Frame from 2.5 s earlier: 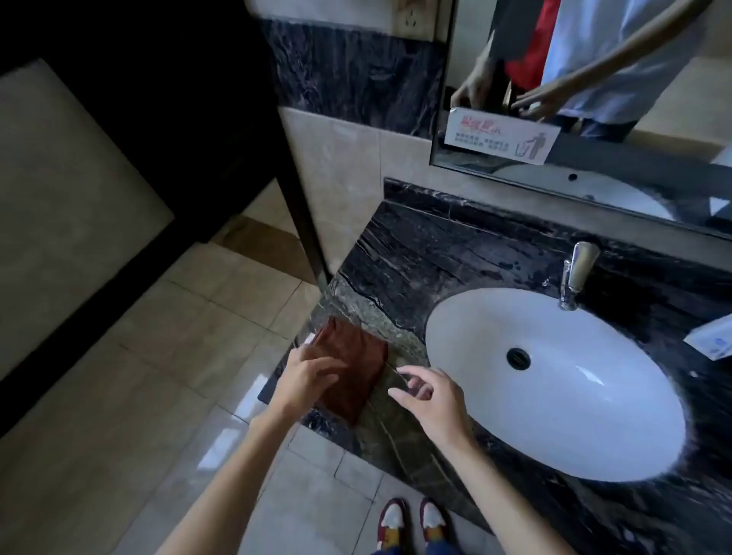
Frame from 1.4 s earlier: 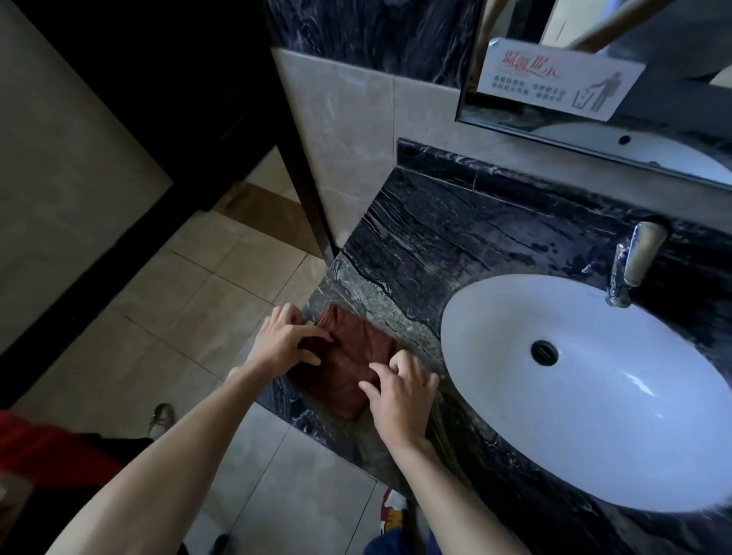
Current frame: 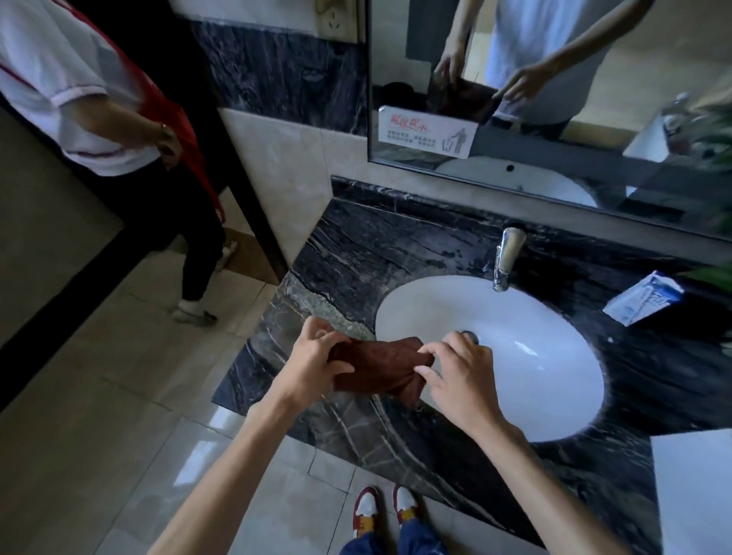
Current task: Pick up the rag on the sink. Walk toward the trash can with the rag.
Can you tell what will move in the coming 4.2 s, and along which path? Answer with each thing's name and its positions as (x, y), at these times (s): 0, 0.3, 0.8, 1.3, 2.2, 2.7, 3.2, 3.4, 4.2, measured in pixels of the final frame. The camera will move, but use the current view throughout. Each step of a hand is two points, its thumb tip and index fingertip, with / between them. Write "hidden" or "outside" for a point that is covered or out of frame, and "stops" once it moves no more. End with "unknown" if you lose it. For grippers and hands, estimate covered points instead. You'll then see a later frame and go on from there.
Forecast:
brown rag: (383, 367) (422, 344) (482, 340) (445, 389) outside hidden hidden hidden hidden
left hand: (350, 368)/(344, 338) (392, 332)/(377, 309) (446, 317)/(427, 287) (401, 377)/(382, 348) outside unknown
right hand: (418, 375)/(426, 359) (465, 348)/(475, 334) (541, 345)/(553, 329) (501, 387)/(506, 371) outside unknown

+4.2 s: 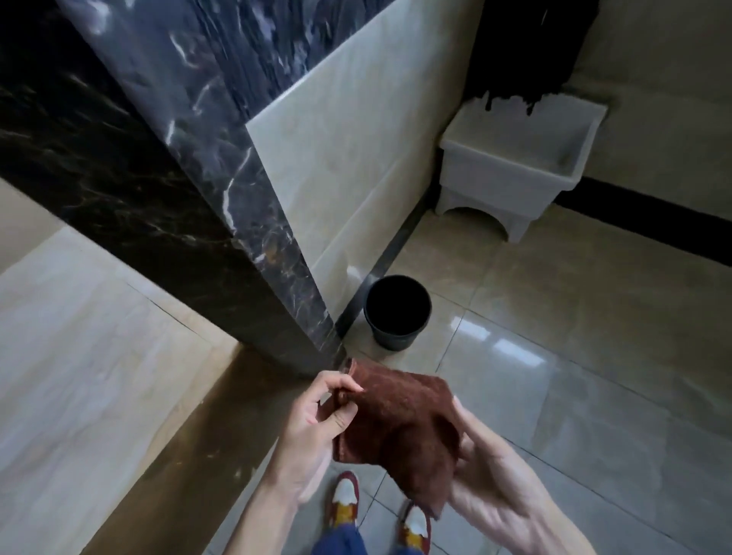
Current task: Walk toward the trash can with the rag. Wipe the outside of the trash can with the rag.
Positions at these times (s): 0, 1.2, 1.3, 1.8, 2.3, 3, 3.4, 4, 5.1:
brown rag: (400, 429) (432, 372) (435, 374) (446, 387) (452, 392) (440, 389) (430, 376) (415, 377) (424, 401)
black plastic trash can: (397, 312) (397, 312) (397, 312) (395, 319) (397, 351) (396, 384) (396, 384) (392, 379) (405, 381)
left hand: (363, 410)/(359, 399) (413, 364)/(418, 358) (417, 364)/(422, 357) (411, 341)/(402, 335) (406, 332)/(397, 336) (413, 360)/(406, 364) (411, 356)/(404, 360) (417, 350)/(407, 354) (438, 360)/(433, 365)
right hand: (455, 432)/(404, 413) (443, 367)/(433, 361) (451, 368)/(438, 361) (477, 383)/(452, 373) (483, 388)/(460, 377) (455, 382)/(439, 376) (427, 382)/(428, 367) (400, 392)/(403, 373) (407, 414)/(410, 396)

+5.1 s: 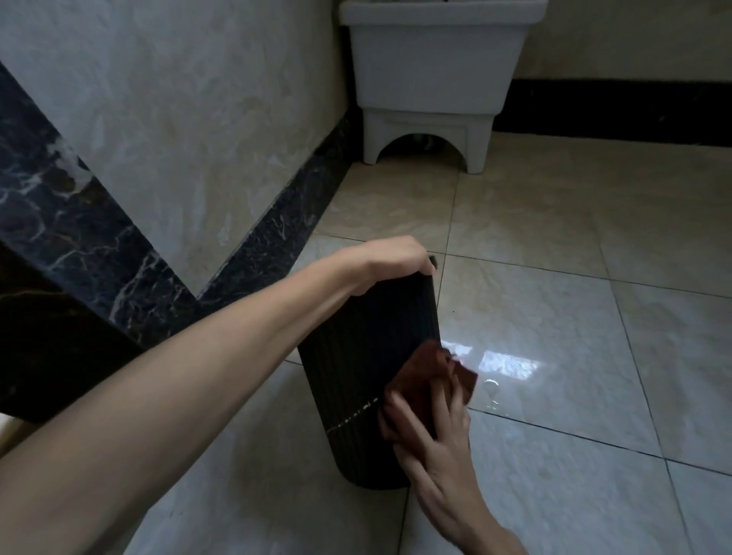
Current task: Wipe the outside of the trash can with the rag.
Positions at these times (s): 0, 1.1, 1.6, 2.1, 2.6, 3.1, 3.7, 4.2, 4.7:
brown rag: (428, 387) (417, 387) (390, 335) (427, 387) (403, 333) (426, 412) (382, 348) (449, 435) (406, 345)
black plastic trash can: (372, 366) (346, 341) (356, 395) (359, 395) (370, 410) (341, 406) (350, 416) (343, 400) (352, 394)
left hand: (431, 266)/(424, 279) (396, 289)/(363, 315) (378, 265)/(362, 299) (383, 269)/(378, 290) (375, 290)/(388, 316) (344, 286)/(351, 308) (355, 287)/(358, 308) (353, 316)/(373, 308) (364, 274)/(373, 312)
right hand: (395, 437)/(390, 384) (403, 431)/(404, 381) (364, 379)/(355, 331) (409, 432)/(397, 381) (386, 376)/(375, 326) (423, 464)/(404, 414) (347, 396)/(338, 340) (434, 491)/(423, 436) (379, 368)/(366, 322)

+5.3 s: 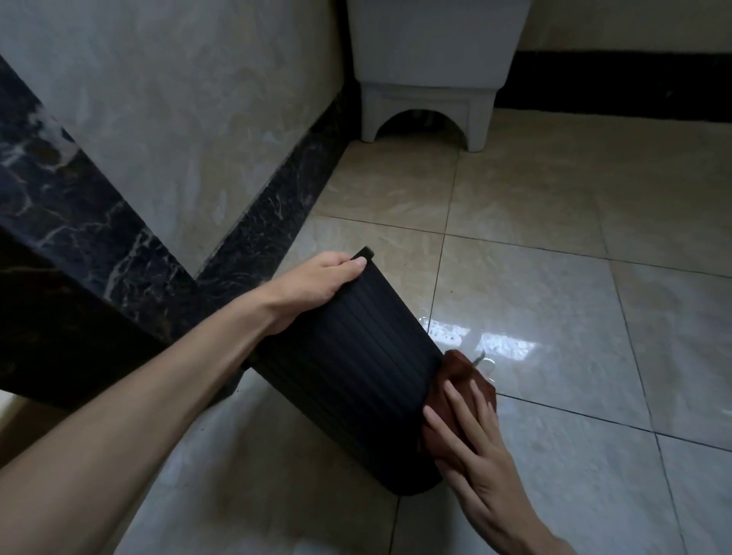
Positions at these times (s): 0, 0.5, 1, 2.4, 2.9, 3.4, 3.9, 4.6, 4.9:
brown rag: (460, 403) (402, 339) (477, 397) (436, 325) (461, 288) (508, 335) (462, 319) (420, 331) (483, 313)
black plastic trash can: (355, 372) (374, 370) (391, 349) (415, 339) (416, 326) (419, 316) (406, 316) (406, 327) (393, 335)
left hand: (367, 258)/(370, 285) (399, 236)/(404, 293) (383, 276)/(366, 301) (430, 226)/(433, 250) (417, 246)/(396, 274) (425, 223)/(408, 252) (396, 227)/(396, 260) (358, 243)/(371, 262) (332, 263)/(345, 273)
right hand: (436, 445)/(426, 397) (358, 388)/(359, 326) (457, 442)/(448, 395) (382, 349)/(386, 300) (428, 324)/(432, 276) (476, 348)/(481, 310) (423, 364)/(418, 319) (358, 360)/(362, 308) (452, 330)/(447, 295)

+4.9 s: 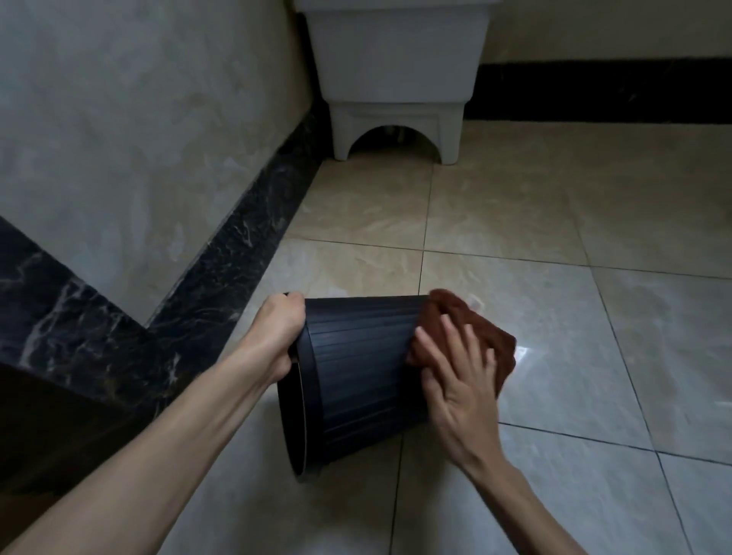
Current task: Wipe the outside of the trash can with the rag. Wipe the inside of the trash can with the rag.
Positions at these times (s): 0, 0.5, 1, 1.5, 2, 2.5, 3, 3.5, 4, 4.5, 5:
brown rag: (462, 343) (374, 387) (351, 362) (418, 322) (384, 355) (450, 398) (383, 285) (381, 287) (360, 289) (364, 283) (295, 276)
black plastic trash can: (368, 372) (378, 363) (316, 358) (308, 391) (320, 355) (302, 345) (311, 355) (307, 355) (287, 356) (313, 360) (333, 358)
left hand: (297, 298)/(312, 307) (282, 310)/(308, 330) (331, 412)/(305, 351) (293, 402)/(300, 351) (344, 360)/(350, 314) (291, 395)/(339, 351) (282, 438)/(336, 408) (279, 451)/(343, 406) (359, 428)/(336, 360) (363, 441)/(354, 442) (369, 446)/(321, 437)
right hand: (430, 365)/(422, 325) (321, 432)/(314, 381) (318, 410)/(307, 360) (407, 341)/(398, 310) (381, 371)/(367, 332) (536, 334)/(458, 329) (372, 306)/(356, 284) (370, 301)/(372, 245) (370, 303)/(353, 243) (370, 300)/(354, 246) (300, 281)/(263, 252)

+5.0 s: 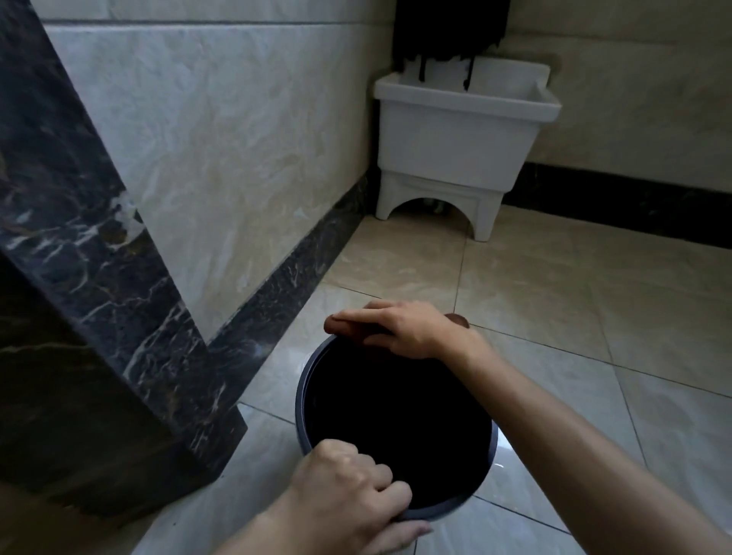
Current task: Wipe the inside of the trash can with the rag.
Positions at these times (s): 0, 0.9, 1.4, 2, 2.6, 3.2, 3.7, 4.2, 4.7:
brown rag: (360, 332) (454, 390) (452, 367) (430, 363) (483, 426) (418, 358) (488, 384) (511, 462) (516, 478)
black plastic trash can: (396, 421) (378, 416) (393, 419) (389, 444) (407, 435) (434, 459) (430, 447) (411, 417) (357, 369)
left hand: (426, 520)/(377, 500) (430, 476)/(416, 500) (448, 507)/(406, 504) (390, 541)/(351, 526) (483, 532)/(445, 536) outside outside/(417, 552) (447, 492)/(420, 486) (395, 393)/(374, 392)
right hand: (364, 337)/(335, 305) (453, 386)/(466, 350) (452, 373)/(446, 317) (435, 369)/(414, 319) (484, 406)/(494, 373) (417, 358)/(393, 324) (483, 386)/(485, 339) (553, 416)/(536, 387) (592, 425)/(515, 412)

